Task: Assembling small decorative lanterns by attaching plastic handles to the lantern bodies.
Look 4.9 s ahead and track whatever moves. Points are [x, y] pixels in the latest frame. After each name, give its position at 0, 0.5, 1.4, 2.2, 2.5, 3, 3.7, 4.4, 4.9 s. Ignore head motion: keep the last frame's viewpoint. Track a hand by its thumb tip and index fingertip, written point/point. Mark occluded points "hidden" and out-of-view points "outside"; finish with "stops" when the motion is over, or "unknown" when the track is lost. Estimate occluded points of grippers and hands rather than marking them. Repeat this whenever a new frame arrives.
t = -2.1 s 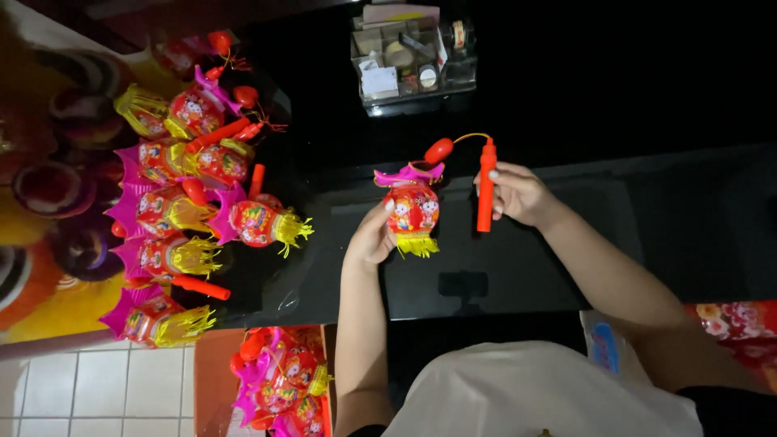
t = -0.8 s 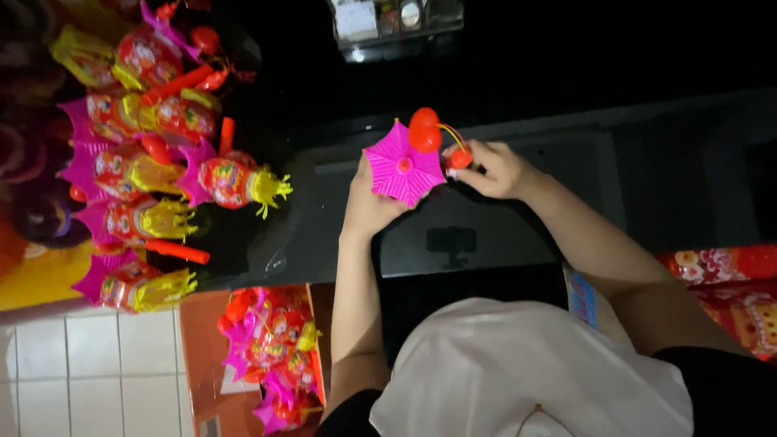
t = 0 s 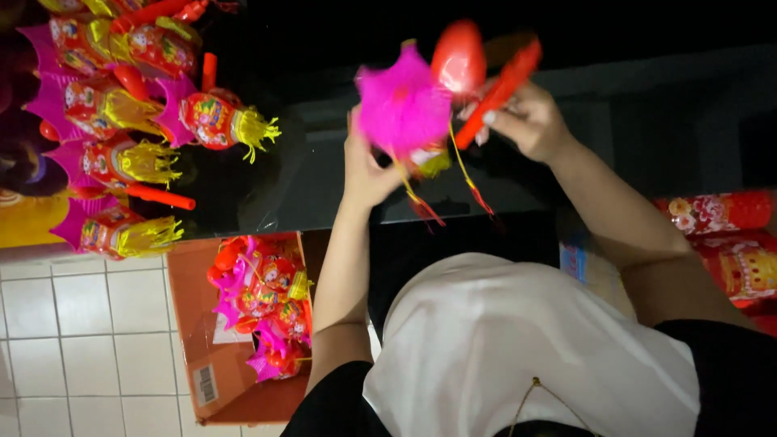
red lantern with pink roof and yellow tassel: [407, 115] [383, 122] [287, 50] stops
red plastic tube handle: [499, 92] [480, 95] [448, 44] [445, 29] [445, 32] [447, 40] stops
left hand: [423, 158]/[390, 108] [374, 119]/[365, 113] [432, 28]/[444, 12] [419, 14]/outside [419, 18]/[424, 2] [424, 35]/[424, 18] [421, 36]/[422, 20] [414, 36]/[414, 22] [420, 35]/[419, 18]
right hand: [486, 117]/[480, 96] [481, 90]/[463, 88] [451, 42]/[446, 52] [463, 32]/[461, 27] [459, 37]/[460, 50] [466, 34]/[474, 57] [466, 43]/[471, 53] [457, 57]/[456, 50] [464, 49]/[463, 51]

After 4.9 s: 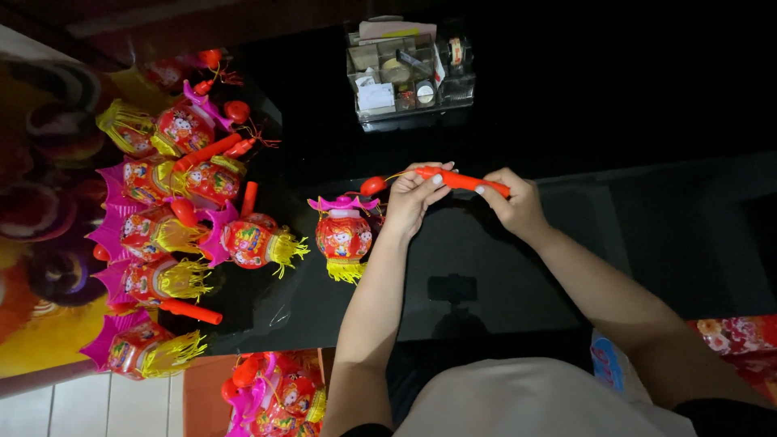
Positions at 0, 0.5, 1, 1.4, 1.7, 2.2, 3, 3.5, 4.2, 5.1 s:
red plastic tube handle: [463, 182] [463, 183] [459, 184] [462, 179] [457, 180] [460, 179] [461, 215] [480, 210] [518, 185] [439, 294]
small blue and white battery: hidden hidden hidden hidden hidden hidden hidden [453, 208] [459, 178] [459, 178]
small blue and white battery: hidden hidden hidden hidden hidden hidden [436, 190] [450, 195] [456, 206] [429, 191]
left hand: [443, 177]/[441, 162] [444, 176]/[442, 163] [435, 167]/[437, 169] [433, 167]/[444, 155] [429, 163]/[440, 159] [427, 162]/[438, 159] [414, 165]/[432, 164] [441, 170]/[459, 174] [453, 172]/[465, 179] [421, 160]/[437, 164]
right hand: [481, 186]/[481, 188] [477, 187]/[480, 201] [472, 198]/[478, 185] [478, 186]/[479, 183] [472, 189]/[474, 177] [475, 186]/[477, 176] [468, 232]/[464, 213] [490, 205]/[486, 187] [534, 156]/[517, 157] [433, 297]/[439, 283]

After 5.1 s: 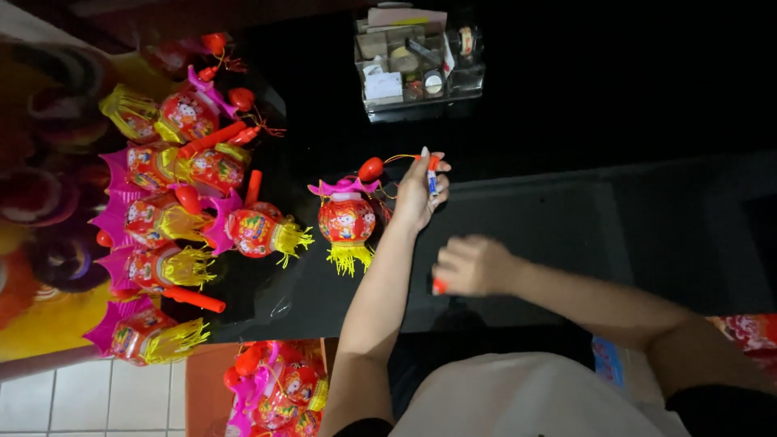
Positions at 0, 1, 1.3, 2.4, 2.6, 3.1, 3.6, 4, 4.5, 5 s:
red plastic tube handle: [441, 285] [497, 204] [497, 194] [473, 186] [478, 182] [475, 181] [472, 182] [470, 183] stops
left hand: [425, 150]/[441, 154] [439, 160]/[442, 147] [449, 164]/[448, 149] [440, 164]/[440, 149] [442, 165]/[442, 148] [447, 168]/[440, 150] [451, 170]/[442, 149] [449, 171]/[440, 147] [450, 172]/[440, 147] [454, 178]/[443, 153]
right hand: [435, 288]/[441, 275] [477, 203]/[479, 185] [481, 199]/[495, 187] [476, 194]/[486, 184] [484, 192]/[489, 187] [480, 192]/[488, 187] [476, 194]/[484, 183] [472, 198]/[478, 183] [477, 195]/[473, 180] [480, 191]/[475, 181]

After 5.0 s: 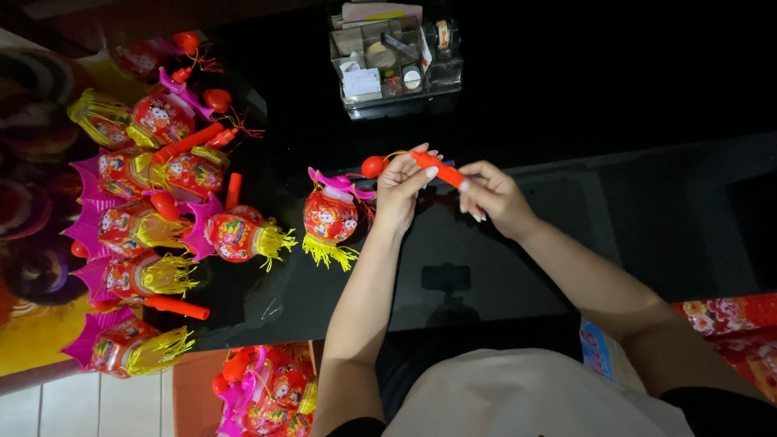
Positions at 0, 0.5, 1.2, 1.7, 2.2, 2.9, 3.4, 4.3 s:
red lantern with pink roof and yellow tassel: [330, 214] [330, 214] [349, 205] [491, 307] [423, 290] outside outside outside
red plastic tube handle: [448, 175] [449, 175] [452, 191] [525, 218] [467, 249] [403, 335] [249, 392] [243, 373]
left hand: [436, 173]/[425, 147] [440, 177]/[428, 149] [444, 197]/[433, 163] [431, 333]/[368, 234] [409, 273]/[413, 258] [405, 401]/[361, 372] outside [260, 239]/[204, 263]
right hand: [463, 185]/[457, 174] [463, 189]/[458, 180] [465, 215]/[453, 191] [532, 241]/[493, 210] [464, 255]/[449, 239] [416, 339]/[401, 327] [243, 394]/[240, 384] [457, 276]/[450, 275]

